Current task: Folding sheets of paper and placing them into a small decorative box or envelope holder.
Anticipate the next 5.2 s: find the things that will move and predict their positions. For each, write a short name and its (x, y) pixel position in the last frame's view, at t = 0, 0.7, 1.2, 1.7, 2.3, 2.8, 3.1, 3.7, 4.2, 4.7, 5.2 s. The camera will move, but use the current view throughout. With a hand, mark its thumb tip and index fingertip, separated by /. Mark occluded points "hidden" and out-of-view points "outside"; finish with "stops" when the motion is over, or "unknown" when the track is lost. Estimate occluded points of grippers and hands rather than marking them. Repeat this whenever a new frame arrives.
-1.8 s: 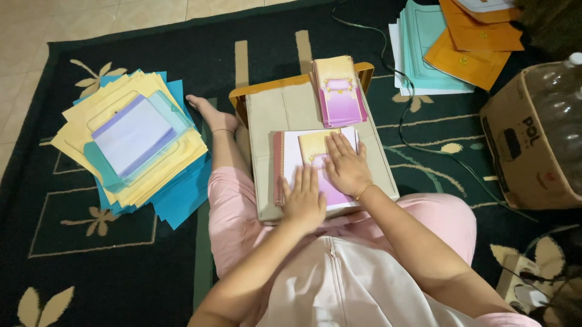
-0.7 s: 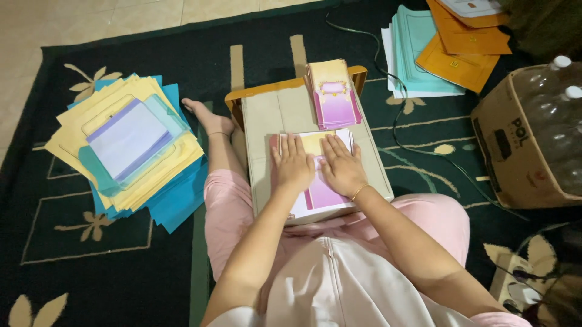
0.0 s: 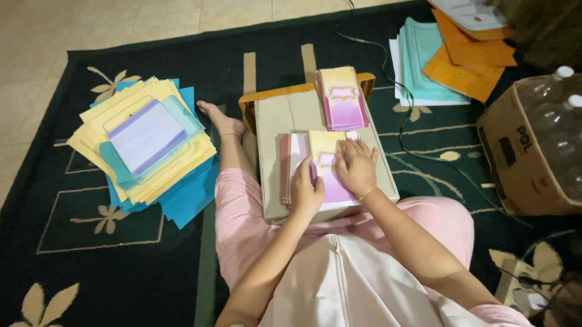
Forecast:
yellow and pink paper card: (331, 167) (335, 102) (335, 103) (335, 96) (335, 91) stops
left hand: (321, 180)/(311, 157) (326, 118)/(315, 105) (327, 120)/(320, 109) (297, 163)/(276, 145) (305, 168)/(279, 154) (306, 169)/(287, 152) stops
right hand: (337, 155)/(340, 143) (351, 126)/(360, 109) (347, 126)/(351, 116) (361, 108)/(359, 104) (315, 171)/(325, 153) (318, 172)/(322, 154) (316, 150)/(318, 133) (323, 171)/(322, 153) (330, 192)/(330, 168) (319, 152)/(323, 135) (322, 167)/(325, 149)

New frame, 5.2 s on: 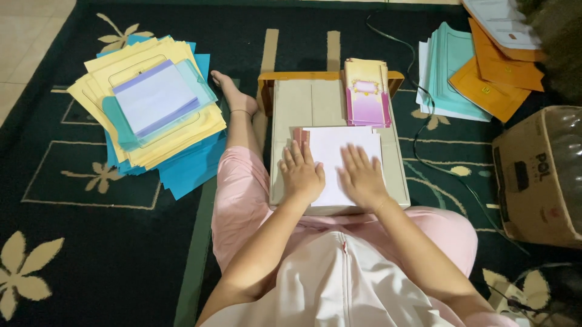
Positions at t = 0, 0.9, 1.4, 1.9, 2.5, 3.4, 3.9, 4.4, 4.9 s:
yellow and pink paper card: (338, 166) (338, 163) (339, 163) (337, 164) (334, 165) (344, 159) (360, 162) (354, 170) (353, 168)
left hand: (319, 165)/(304, 145) (320, 163)/(304, 143) (319, 161)/(299, 139) (311, 142)/(296, 126) (299, 182)/(283, 167) (324, 174)/(331, 171) (360, 159)/(349, 137) (343, 173)/(340, 150) (344, 171)/(339, 150)
right hand: (340, 168)/(344, 150) (338, 144)/(343, 127) (351, 173)/(362, 152) (346, 171)/(351, 150) (349, 173)/(352, 150) (372, 169)/(365, 151) (403, 165)/(398, 147) (350, 173)/(356, 155) (356, 204)/(360, 180)

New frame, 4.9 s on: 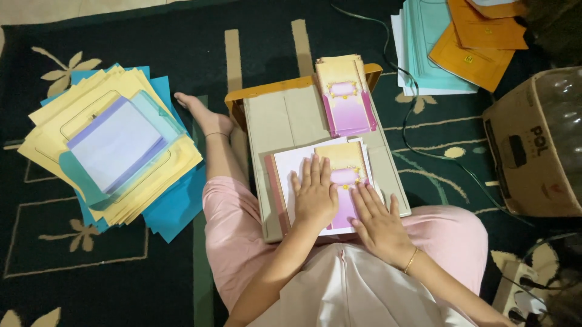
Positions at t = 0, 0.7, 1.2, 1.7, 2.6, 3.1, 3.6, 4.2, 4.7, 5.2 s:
left hand: (335, 185)/(327, 161) (335, 184)/(327, 159) (334, 183)/(326, 158) (335, 160)/(322, 140) (337, 208)/(328, 180) (330, 162)/(317, 138) (331, 175)/(322, 149) (334, 201)/(322, 174) stops
right hand: (353, 220)/(353, 191) (354, 213)/(355, 185) (346, 182)/(349, 158) (348, 195)/(350, 168) (346, 194)/(347, 168) (346, 193)/(348, 166) (344, 194)/(346, 167) (346, 195)/(349, 169) (342, 184)/(346, 160) (335, 156)/(342, 136)

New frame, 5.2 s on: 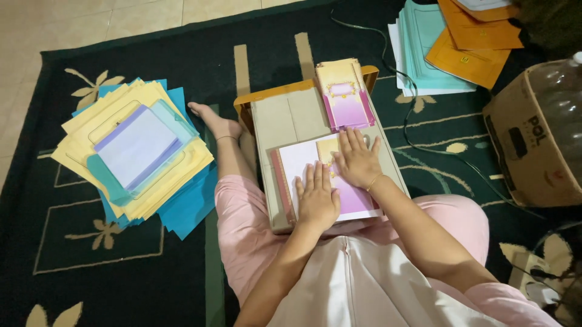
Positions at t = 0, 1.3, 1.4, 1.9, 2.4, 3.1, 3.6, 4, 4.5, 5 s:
yellow and pink paper card: (346, 174) (346, 170) (346, 170) (362, 171) (349, 92) stops
left hand: (337, 191)/(324, 168) (338, 201)/(320, 181) (336, 198)/(318, 182) (342, 200)/(329, 180) (329, 197)/(313, 175) (324, 194)/(306, 172) (319, 188)/(301, 166) stops
right hand: (336, 151)/(342, 133) (358, 177)/(368, 157) (358, 187)/(370, 164) (377, 192)/(389, 173) (358, 113)/(370, 100) (333, 143)/(333, 121) (324, 179)/(320, 158) (325, 180)/(323, 158) (315, 148)/(317, 130) (341, 184)/(361, 154)

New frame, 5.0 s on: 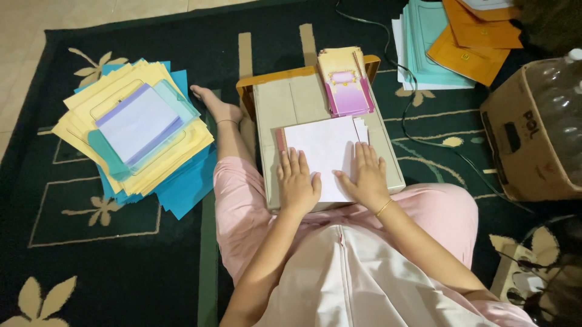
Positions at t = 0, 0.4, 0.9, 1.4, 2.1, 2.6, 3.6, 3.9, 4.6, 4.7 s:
yellow and pink paper card: (322, 162) (338, 162) (327, 163) (329, 167) (327, 166) (325, 162) (335, 159) (332, 162) stops
left hand: (318, 176)/(301, 154) (337, 180)/(321, 157) (329, 175)/(318, 154) (309, 171)/(310, 151) (324, 175)/(316, 154) (323, 172)/(314, 152) (322, 170)/(301, 149) (321, 162)/(315, 137) (328, 161)/(317, 140) (328, 160)/(318, 139)
right hand: (337, 172)/(358, 144) (367, 162)/(383, 141) (347, 159)/(343, 144) (330, 145)/(336, 128) (334, 166)/(338, 146) (334, 181)/(339, 152) (336, 166)/(335, 146) (335, 173)/(334, 153) (338, 184)/(341, 162) (338, 172)/(340, 152)

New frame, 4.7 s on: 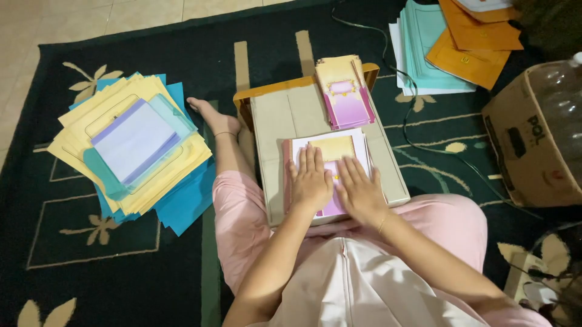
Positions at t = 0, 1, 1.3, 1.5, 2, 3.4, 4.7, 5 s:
yellow and pink paper card: (334, 175) (335, 174) (336, 175) (337, 173) (334, 168) (340, 99) stops
left hand: (328, 172)/(317, 149) (330, 177)/(320, 156) (327, 165)/(316, 145) (339, 211)/(330, 181) (321, 178)/(301, 166) (331, 112)/(326, 112) (329, 116)/(326, 108) (332, 111)/(320, 103)
right hand: (339, 184)/(341, 162) (334, 156)/(337, 136) (334, 156)/(337, 136) (334, 155)/(338, 135) (337, 155)/(345, 148) (356, 121)/(364, 102) (348, 113)/(360, 95) (350, 111)/(360, 94)

